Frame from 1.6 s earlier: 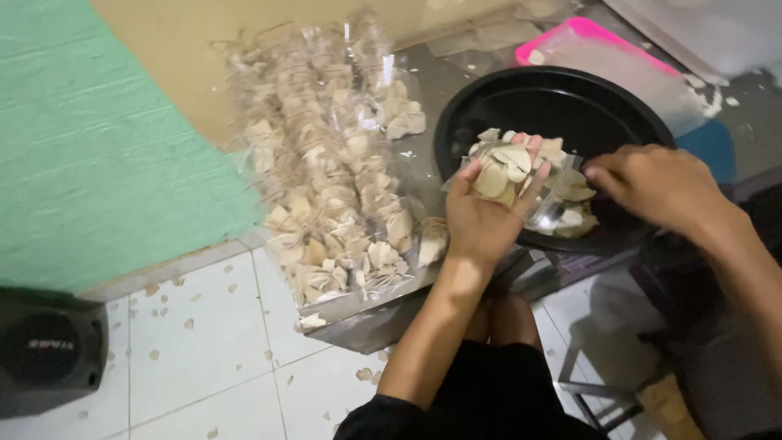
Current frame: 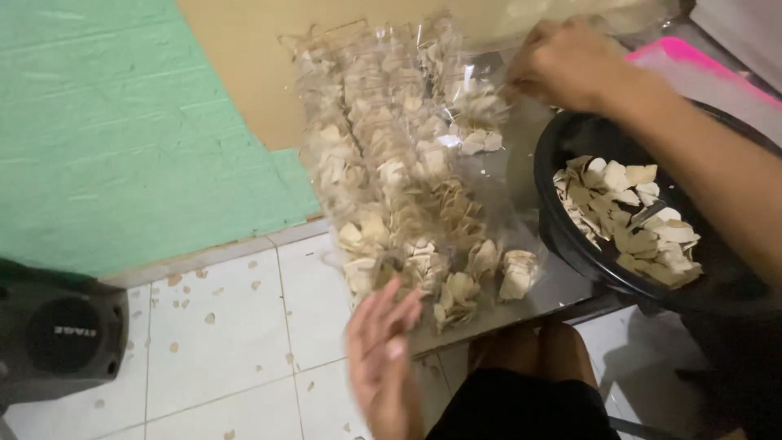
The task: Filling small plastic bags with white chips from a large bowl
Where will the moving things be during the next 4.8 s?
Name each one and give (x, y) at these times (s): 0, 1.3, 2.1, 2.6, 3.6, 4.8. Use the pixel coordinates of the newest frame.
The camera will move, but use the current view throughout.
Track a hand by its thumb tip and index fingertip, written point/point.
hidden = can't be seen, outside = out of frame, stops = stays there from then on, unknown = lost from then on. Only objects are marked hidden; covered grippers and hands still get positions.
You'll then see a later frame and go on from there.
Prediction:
small clear plastic bag of chips: (479, 108) (473, 131) stops
small clear plastic bag: hidden hidden hidden outside (720, 338) (685, 330)
right hand: (519, 91)/(513, 83) outside (739, 133)/(735, 134) outside outside (681, 333)/(680, 329)

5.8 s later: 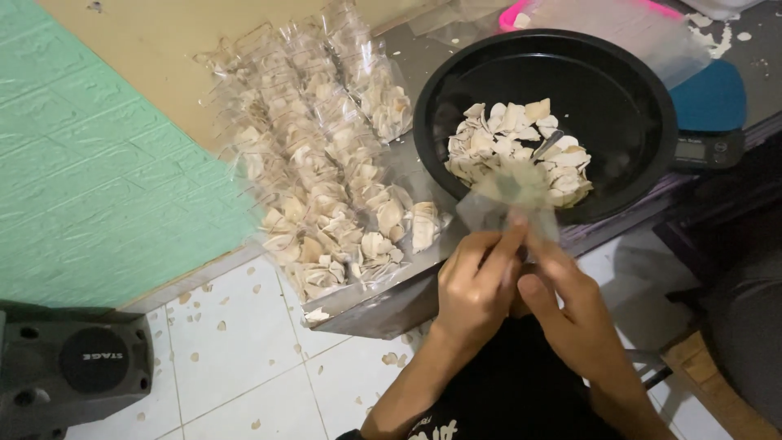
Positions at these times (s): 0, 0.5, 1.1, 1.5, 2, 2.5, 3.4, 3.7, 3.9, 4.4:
small clear plastic bag: (510, 210) (508, 216) (518, 233) (508, 230) (502, 227) (494, 246) (465, 161) (484, 142) stops
metal spoon: (546, 144) (546, 144) (546, 144) (546, 144) (546, 144) (546, 144) (563, 122) (568, 115) (582, 138) hidden
left hand: (509, 247)/(520, 222) (539, 261)/(545, 251) (556, 293)/(566, 282) (486, 262)/(457, 191) (463, 226)/(480, 212) (485, 244)/(472, 172) (428, 124)/(427, 97) (443, 108)/(436, 86) (440, 110)/(433, 92) (443, 110)/(436, 94)
right hand: (528, 280)/(516, 234) (598, 268)/(523, 229) (588, 264)/(546, 220) (616, 251)/(553, 206) (554, 269)/(503, 240) (524, 267)/(488, 225) (552, 164)/(547, 155) (615, 110)/(602, 116) (613, 129)/(605, 132) (536, 201)/(558, 175)

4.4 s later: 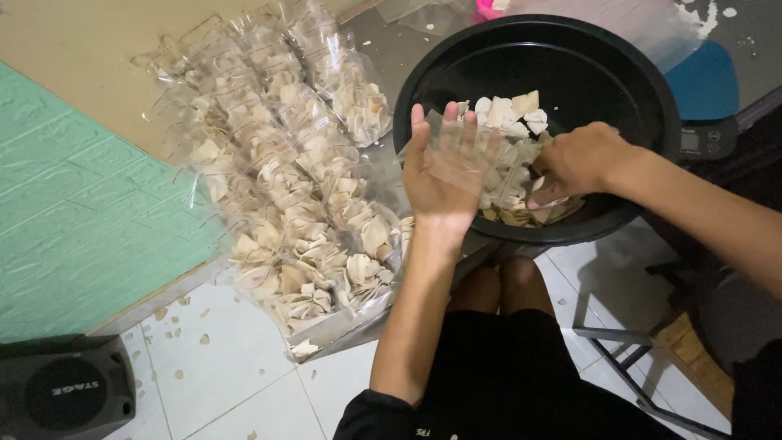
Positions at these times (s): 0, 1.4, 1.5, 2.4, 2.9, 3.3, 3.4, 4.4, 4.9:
metal spoon: hidden hidden (504, 146) hidden hidden (541, 130) (539, 129) (492, 111) (496, 121)
left hand: (427, 126)/(417, 102) (406, 128)/(414, 114) (406, 129)/(419, 113) (403, 130)/(420, 120) (405, 128)/(420, 120) (405, 130)/(419, 119) (405, 132)/(417, 117) (407, 136)/(428, 132) (397, 144)/(424, 115)
right hand: (528, 210)/(548, 178) (499, 146)/(558, 129) (494, 140)/(538, 111) (540, 147)/(552, 138) (514, 162)/(538, 147) (528, 155)/(564, 148) (540, 146)/(597, 141) (549, 99)/(538, 78) (568, 104)/(512, 106)

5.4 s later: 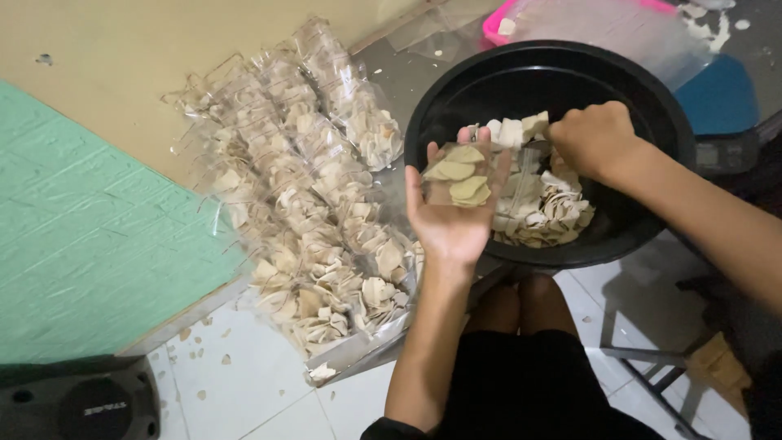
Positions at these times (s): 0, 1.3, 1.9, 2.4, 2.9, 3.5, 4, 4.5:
small clear plastic bag: (470, 177) (465, 168) (472, 170) (471, 171) (471, 174) (464, 173) (475, 165) (474, 161)
metal spoon: hidden (593, 149) (585, 105) hidden hidden (594, 125) (544, 95) hidden
left hand: (410, 165)/(434, 147) (408, 163)/(419, 143) (412, 162)/(432, 150) (410, 162)/(425, 149) (408, 163)/(427, 153) (406, 164)/(426, 154) (416, 156)/(449, 142) (416, 150)/(436, 146)
right hand: (572, 148)/(570, 148) (610, 154)/(685, 142) (653, 95)/(650, 96) (548, 169)/(548, 171) (553, 177)/(536, 182) (651, 109)/(631, 125) (599, 75)/(595, 74) (569, 154)/(570, 147)

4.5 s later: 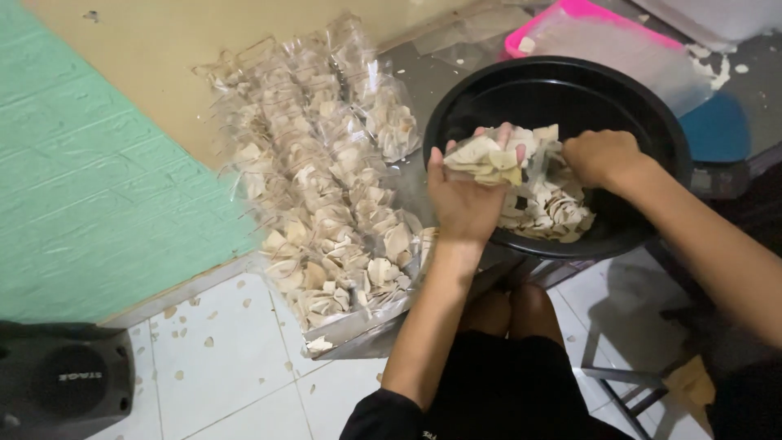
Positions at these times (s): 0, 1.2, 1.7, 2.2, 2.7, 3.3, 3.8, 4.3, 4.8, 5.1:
small clear plastic bag: (489, 161) (485, 164) (496, 198) (481, 200) (542, 232) (484, 222) (444, 211) (437, 214) (449, 195) (450, 186)
metal spoon: hidden (603, 122) (577, 137) hidden hidden (553, 201) (532, 190) (523, 185) (537, 172) (548, 162)
left hand: (436, 145)/(455, 144) (438, 151)/(455, 148) (448, 187)/(506, 154) (431, 192)/(461, 161) (497, 237)/(525, 210) (478, 238)/(478, 194) (442, 227)/(435, 199) (409, 226)/(421, 203) (429, 199)/(441, 181) (429, 195)/(436, 187)
right hand: (574, 170)/(576, 165) (648, 110)/(646, 110) (622, 139)/(620, 141) (538, 204)/(526, 209) (574, 179)/(560, 183) (538, 222)/(534, 176) (544, 181)/(550, 178) (547, 184)/(552, 180) (542, 156)/(543, 158) (533, 163)/(524, 165)

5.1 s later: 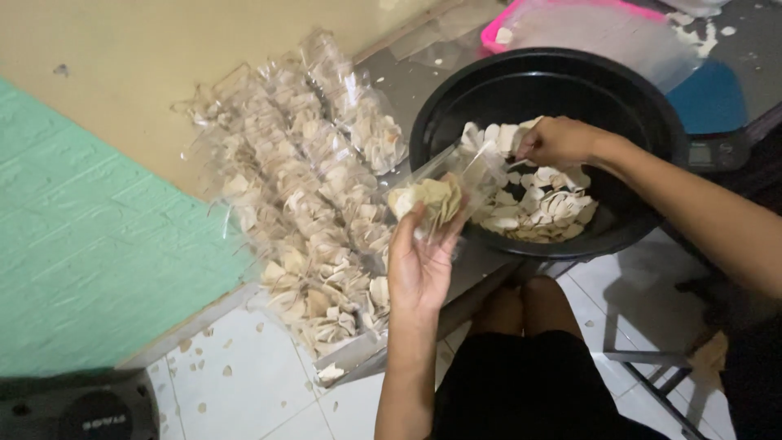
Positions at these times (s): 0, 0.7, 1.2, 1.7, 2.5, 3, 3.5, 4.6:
small clear plastic bag: (442, 196) (453, 194) (471, 200) (476, 204) (450, 199) (458, 214) (483, 213) (384, 153)
metal spoon: (541, 156) (571, 123) (540, 154) (538, 157) (536, 183) hidden hidden (506, 183)
left hand: (422, 207)/(428, 198) (431, 200)/(431, 175) (445, 205)/(461, 189) (451, 209)/(471, 194) (427, 223)/(453, 189) (450, 237)/(457, 185) (496, 250)/(480, 194) (315, 365)/(307, 340)
right hand: (526, 156)/(517, 159) (618, 100)/(616, 110) (583, 129)/(589, 140) (583, 139)/(577, 138) (578, 170)/(574, 168) (510, 185)/(493, 167) (502, 175)/(498, 175) (393, 143)/(387, 142)

